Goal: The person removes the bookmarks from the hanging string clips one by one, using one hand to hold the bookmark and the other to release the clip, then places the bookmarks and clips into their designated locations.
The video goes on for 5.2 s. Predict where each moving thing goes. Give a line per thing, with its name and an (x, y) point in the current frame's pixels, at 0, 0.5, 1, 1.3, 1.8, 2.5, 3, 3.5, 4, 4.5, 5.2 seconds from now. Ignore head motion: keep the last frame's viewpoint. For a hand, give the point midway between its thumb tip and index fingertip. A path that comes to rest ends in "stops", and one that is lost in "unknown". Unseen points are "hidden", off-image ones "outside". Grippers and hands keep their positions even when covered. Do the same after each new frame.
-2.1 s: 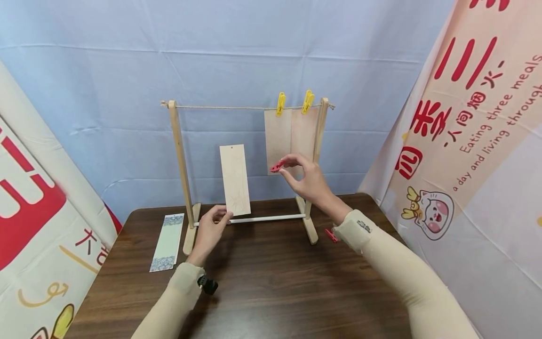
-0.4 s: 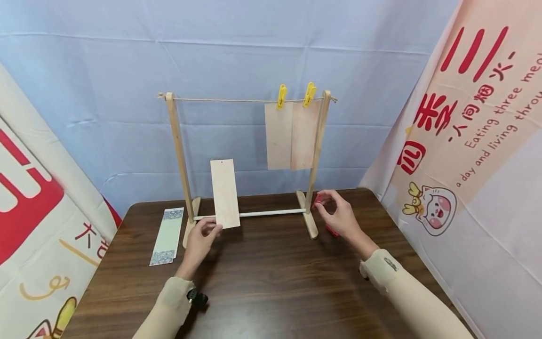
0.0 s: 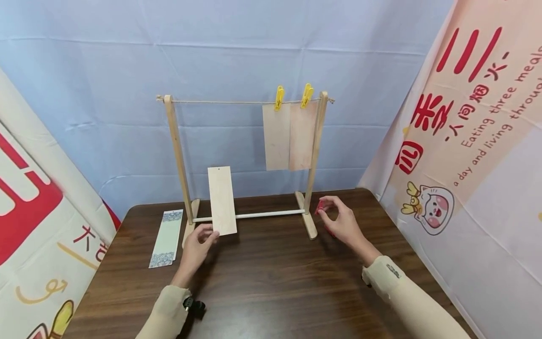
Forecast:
light wooden bookmark: (222, 201) (220, 206) (216, 211) (213, 213) (209, 215) (195, 225) (179, 230) (167, 235) stops
red clothespin: (321, 205) (324, 211) (327, 216) (329, 219) (332, 223) (337, 229) (342, 233) (342, 235) stops
left hand: (224, 230) (221, 236) (215, 243) (212, 246) (205, 250) (190, 261) (173, 268) (160, 272) (158, 267) (159, 263) (157, 262)
right hand: (326, 205) (328, 211) (330, 216) (332, 219) (337, 223) (342, 228) (345, 233) (345, 235) stops

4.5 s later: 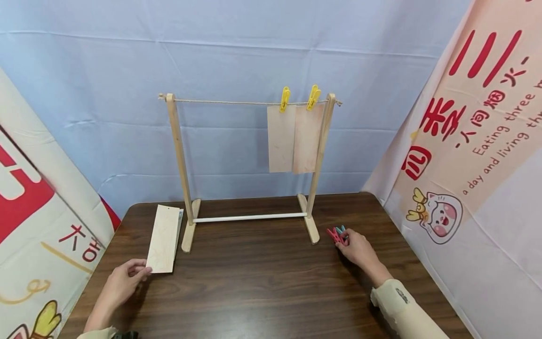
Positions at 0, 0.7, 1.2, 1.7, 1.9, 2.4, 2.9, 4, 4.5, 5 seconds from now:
light wooden bookmark: (163, 239) (164, 242) (167, 244) (168, 245) (169, 244) (170, 247) (163, 254) stops
left hand: (157, 264) (156, 263) (157, 264) (156, 266) (155, 267) (153, 268) (157, 260) (182, 243) (195, 231) (210, 220)
right hand: (346, 241) (345, 241) (345, 241) (345, 241) (345, 241) (345, 239) (344, 233) (336, 223) (332, 218) (329, 207)

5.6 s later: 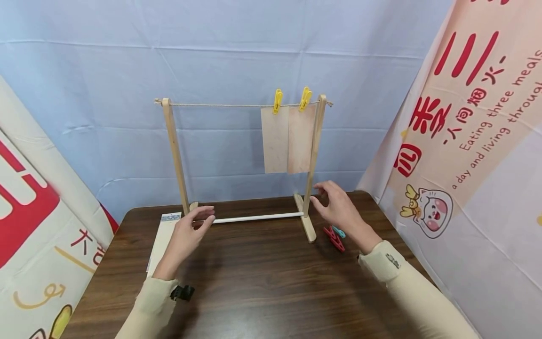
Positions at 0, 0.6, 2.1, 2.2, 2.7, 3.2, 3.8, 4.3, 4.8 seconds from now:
left hand: (221, 212) (236, 202) (256, 181) (258, 180) (265, 175) (267, 171) (272, 170) (274, 172) (274, 175)
right hand: (318, 194) (311, 179) (299, 146) (298, 144) (295, 130) (294, 114) (287, 101) (286, 94) (285, 92)

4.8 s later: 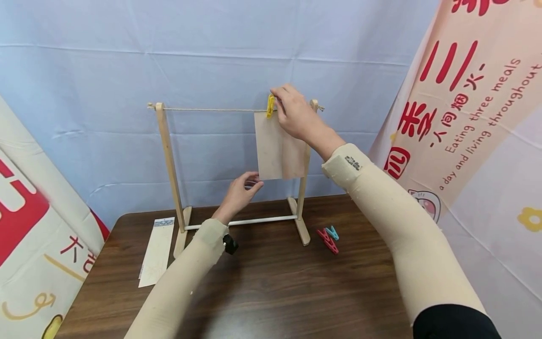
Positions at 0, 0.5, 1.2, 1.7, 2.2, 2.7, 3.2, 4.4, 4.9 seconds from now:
light wooden bookmark: (268, 146) (268, 147) (267, 150) (267, 150) (266, 149) (266, 149) (265, 150) (261, 154) (258, 156)
left hand: (268, 178) (269, 181) (268, 183) (266, 183) (265, 183) (264, 183) (263, 183) (259, 187) (257, 189)

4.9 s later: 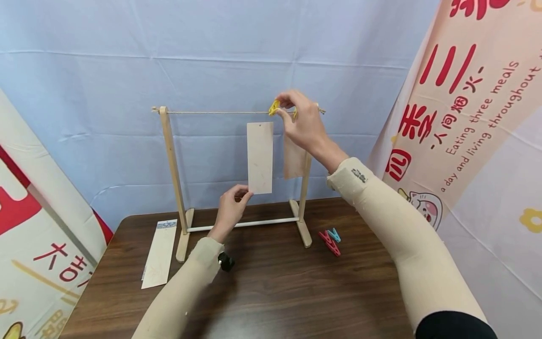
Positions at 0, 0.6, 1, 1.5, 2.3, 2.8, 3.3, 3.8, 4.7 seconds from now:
light wooden bookmark: (260, 158) (256, 161) (253, 164) (246, 170) (233, 177) (225, 182) (218, 190) (209, 197) (200, 212)
yellow clothespin: (274, 107) (275, 114) (280, 121) (289, 133) (297, 149) (300, 160) (306, 170) (309, 182) (316, 204)
left hand: (259, 191) (256, 195) (253, 198) (247, 204) (234, 211) (227, 216) (219, 224) (210, 231) (200, 246)
right hand: (282, 106) (284, 114) (288, 120) (294, 133) (302, 148) (305, 159) (311, 170) (314, 182) (321, 204)

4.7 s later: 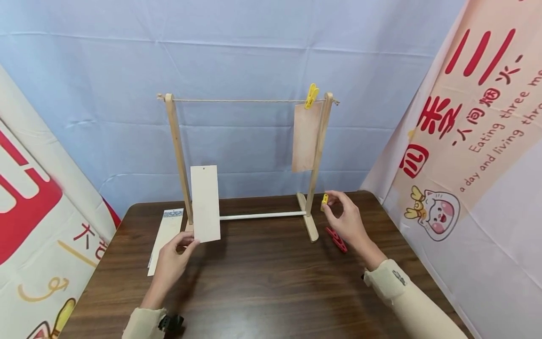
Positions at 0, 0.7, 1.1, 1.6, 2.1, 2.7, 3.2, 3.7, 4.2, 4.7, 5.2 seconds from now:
light wooden bookmark: (206, 203) (189, 216) (181, 220) (171, 226) (162, 230) (159, 238) (160, 243) (162, 246) stops
yellow clothespin: (325, 200) (332, 212) (334, 216) (338, 222) (341, 225) (343, 230) (344, 232) (351, 236) (353, 240) stops
left hand: (205, 238) (186, 249) (178, 253) (167, 260) (158, 264) (155, 269) (153, 271) stops
right hand: (330, 200) (337, 211) (339, 216) (343, 220) (346, 224) (350, 230) (350, 231) (355, 235) (357, 239) stops

